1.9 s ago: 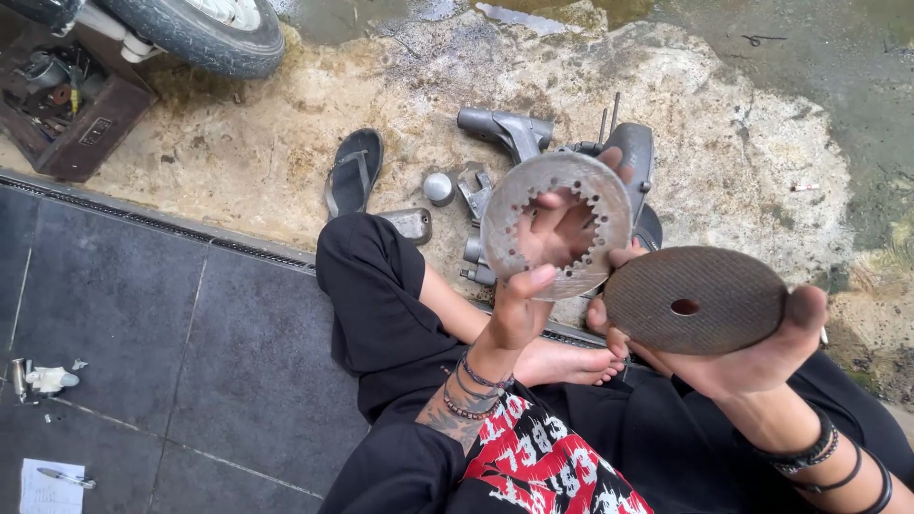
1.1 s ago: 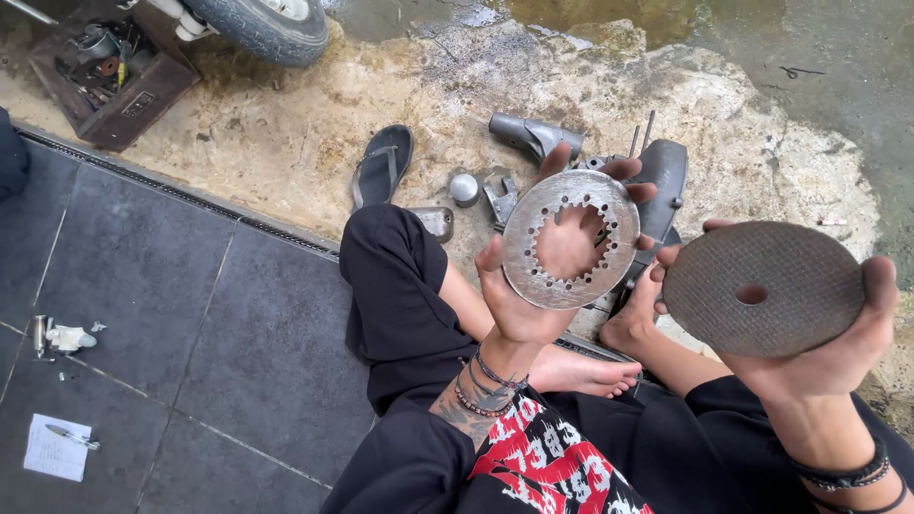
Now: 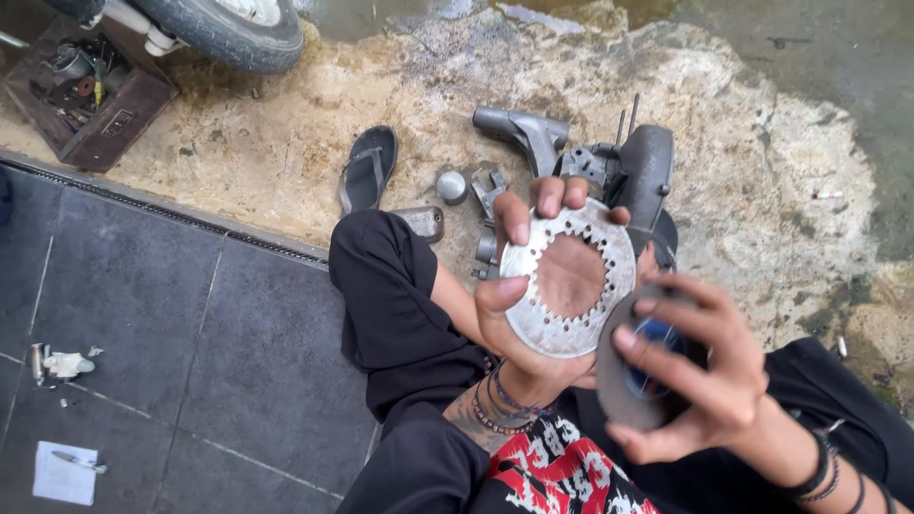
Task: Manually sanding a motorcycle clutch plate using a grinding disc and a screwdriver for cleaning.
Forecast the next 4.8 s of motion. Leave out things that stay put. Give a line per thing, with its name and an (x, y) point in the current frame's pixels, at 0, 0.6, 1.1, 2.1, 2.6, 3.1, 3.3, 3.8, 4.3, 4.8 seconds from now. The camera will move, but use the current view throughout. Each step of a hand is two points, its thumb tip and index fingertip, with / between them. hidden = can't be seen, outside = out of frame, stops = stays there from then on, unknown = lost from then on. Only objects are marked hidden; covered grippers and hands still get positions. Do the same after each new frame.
silver toothed clutch plate: (568, 277) (563, 291) (563, 280) (553, 250) (563, 261) (575, 273) (581, 285) (565, 297) (575, 312) (574, 299)
grinding disc with blue label: (653, 357) (653, 370) (733, 326) (723, 258) (639, 289) (663, 305) (681, 319) (650, 374) (652, 381) (644, 377)
left hand: (526, 283)/(525, 239) (514, 308)/(509, 261) (494, 290)/(509, 204) (506, 247)/(538, 148) (516, 265)/(549, 166) (522, 286)/(550, 185) (513, 309)/(533, 228) (512, 315)/(525, 241) (517, 333)/(536, 262) (516, 324)/(532, 259)
right hand: (614, 406)/(624, 323) (607, 415)/(622, 335) (745, 397)/(714, 277) (738, 273)/(756, 256) (629, 340)/(641, 292) (605, 410)/(611, 299) (619, 412)/(622, 326) (613, 420)/(614, 350) stops

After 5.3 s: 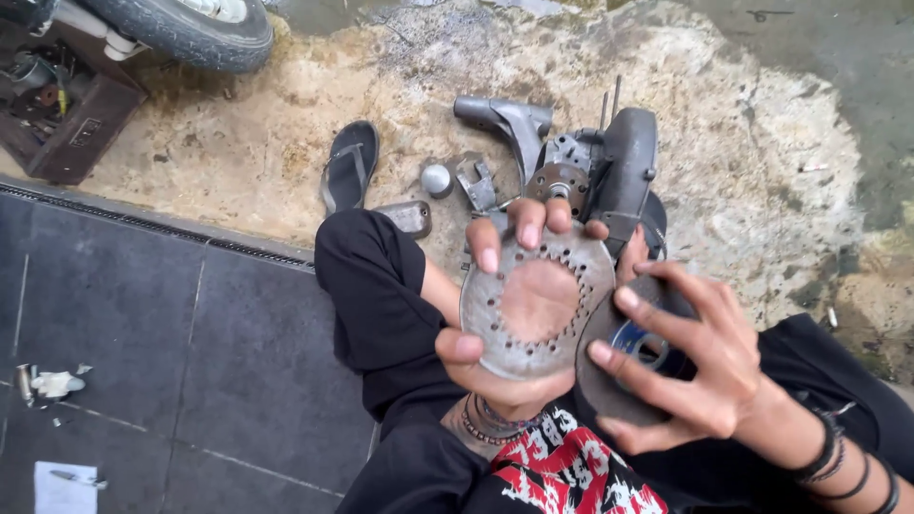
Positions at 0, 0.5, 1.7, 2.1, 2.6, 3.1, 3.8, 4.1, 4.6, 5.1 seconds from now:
silver toothed clutch plate: (538, 300) (540, 303) (540, 290) (549, 290) (545, 292) (527, 297) (520, 310) (514, 308) (519, 300) (519, 293)
grinding disc with blue label: (641, 351) (628, 361) (629, 352) (643, 332) (681, 308) (633, 358) (618, 383) (614, 351) (617, 361) (616, 360)
left hand: (475, 337)/(490, 265) (485, 347)/(498, 278) (482, 331)/(497, 264) (487, 327)/(502, 257) (484, 320)/(500, 249) (471, 327)/(487, 263) (491, 381)/(484, 333) (471, 388)/(472, 349) (452, 312)/(482, 328) (457, 311)/(484, 324)
right hand: (600, 405)/(600, 341) (591, 412)/(591, 350) (584, 415)/(586, 351) (591, 427)/(589, 348) (642, 361)/(651, 282) (599, 415)/(599, 340) (605, 452)/(582, 361) (601, 438)/(580, 350) (603, 435)/(581, 348) (607, 426)/(584, 340)

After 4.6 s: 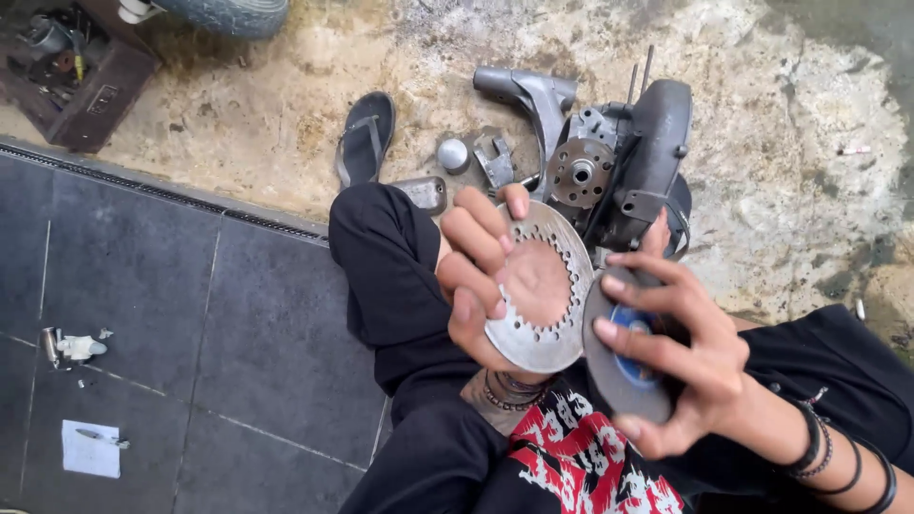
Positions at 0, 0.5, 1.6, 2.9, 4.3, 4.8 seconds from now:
silver toothed clutch plate: (534, 284) (534, 276) (530, 280) (545, 278) (556, 304) (541, 275)
left hand: (462, 296)/(492, 312) (467, 295)/(495, 307) (460, 306)/(498, 316) (486, 331)/(520, 322) (496, 356)/(531, 347) (480, 299)/(505, 306)
right hand: (613, 422)/(594, 332) (618, 412)/(599, 324) (610, 426)/(595, 331) (622, 444)/(595, 343) (617, 427)/(600, 333) (612, 399)/(602, 311)

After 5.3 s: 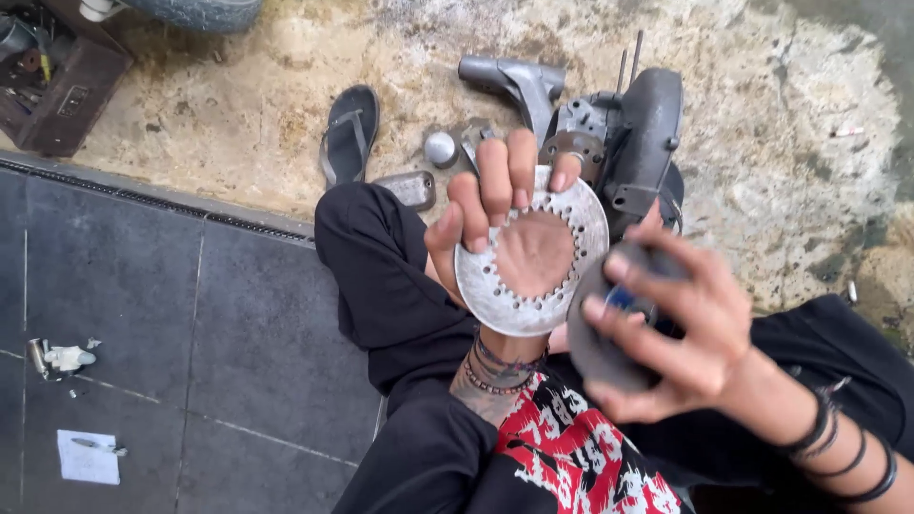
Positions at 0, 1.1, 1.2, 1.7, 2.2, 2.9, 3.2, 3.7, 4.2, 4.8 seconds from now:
silver toothed clutch plate: (531, 253) (557, 215) (570, 198) (647, 159) (643, 151) (575, 214) (586, 218) (566, 196) (567, 204) (543, 191)
grinding disc with blue label: (630, 320) (701, 276) (709, 282) (775, 269) (761, 263) (785, 262) (768, 228) (748, 224) (698, 244) (677, 181)
left hand: (456, 211)/(471, 251) (499, 145)/(548, 132) (497, 144)/(569, 89) (584, 201)/(566, 164) (621, 222)/(563, 133) (503, 194)/(534, 160) (522, 198)/(551, 168) (509, 201)/(521, 148) (531, 210)/(536, 140) (472, 160)/(508, 97)
right hand: (590, 372)/(593, 298) (796, 269)/(619, 222) (800, 287)/(630, 219) (894, 281)/(704, 192) (869, 283)/(683, 197) outside/(718, 198) outside/(712, 164) (877, 183)/(704, 135) (791, 181)/(680, 176) (710, 201)/(700, 168)

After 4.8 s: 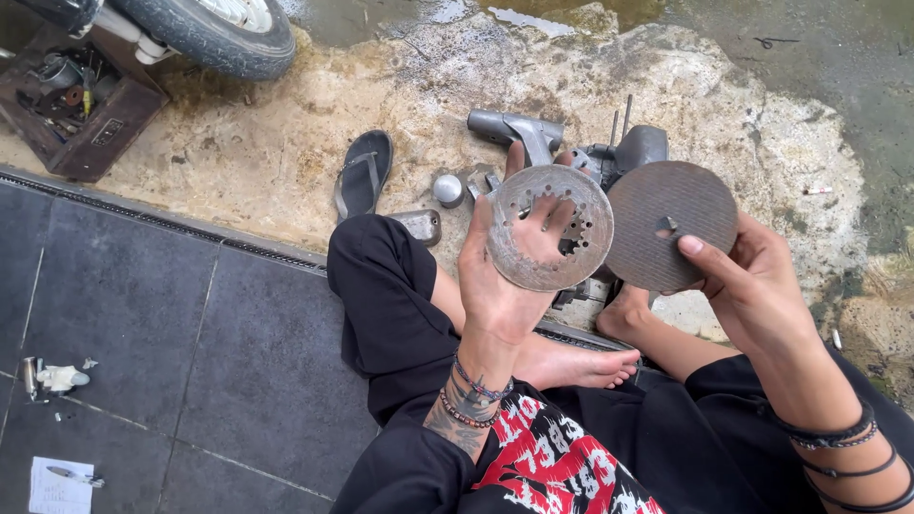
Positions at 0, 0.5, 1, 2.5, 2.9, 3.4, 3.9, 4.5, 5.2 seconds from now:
silver toothed clutch plate: (548, 227) (543, 225) (508, 233) (401, 282) (401, 292) (393, 285) (402, 292) (417, 288) (421, 289)
grinding disc with blue label: (667, 226) (712, 223) (567, 281) (478, 275) (489, 280) (494, 275) (494, 259) (510, 288) (522, 308)
left hand: (486, 197)/(519, 147) (477, 205)/(514, 140) (513, 255)/(488, 164) (378, 286)/(359, 239) (378, 296)/(361, 248) (380, 301)/(357, 248) (386, 309)/(366, 251) (407, 306)/(387, 242) (413, 305)/(394, 237)
right hand: (697, 243)/(687, 215) (717, 247)/(736, 202) (564, 313)/(578, 289) (488, 332)/(445, 269) (492, 335)/(458, 272) (490, 330)/(464, 262) (491, 327)/(466, 261) (507, 345)/(480, 275) (518, 352)/(495, 278)

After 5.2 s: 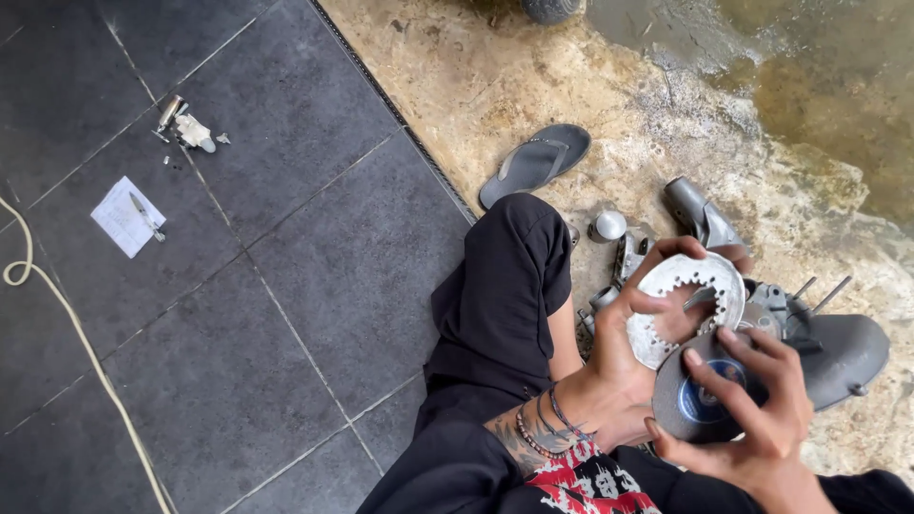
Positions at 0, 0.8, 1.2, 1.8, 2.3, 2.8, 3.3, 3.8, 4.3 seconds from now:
silver toothed clutch plate: (685, 313) (677, 306) (637, 279) (426, 68) (419, 69) (513, 131) (620, 278) (619, 275) (615, 287)
grinding disc with blue label: (713, 388) (754, 348) (757, 322) (727, 308) (718, 304) (688, 292) (672, 312) (656, 344) (664, 344)
left hand: (665, 319)/(698, 252) (642, 300)/(677, 244) (596, 266)/(629, 210) (421, 36)/outside (418, 46)/(390, 5) (502, 95)/(521, 87) (600, 269)/(628, 216) (595, 269)/(626, 214) (584, 278)/(620, 225)
right hand: (666, 417)/(710, 345) (686, 384)/(727, 315) (696, 357)/(735, 284) (687, 343)/(706, 272) (677, 338)/(688, 271) (654, 333)/(664, 255) (636, 348)/(656, 273) (623, 380)/(634, 305) (621, 392)/(638, 315)

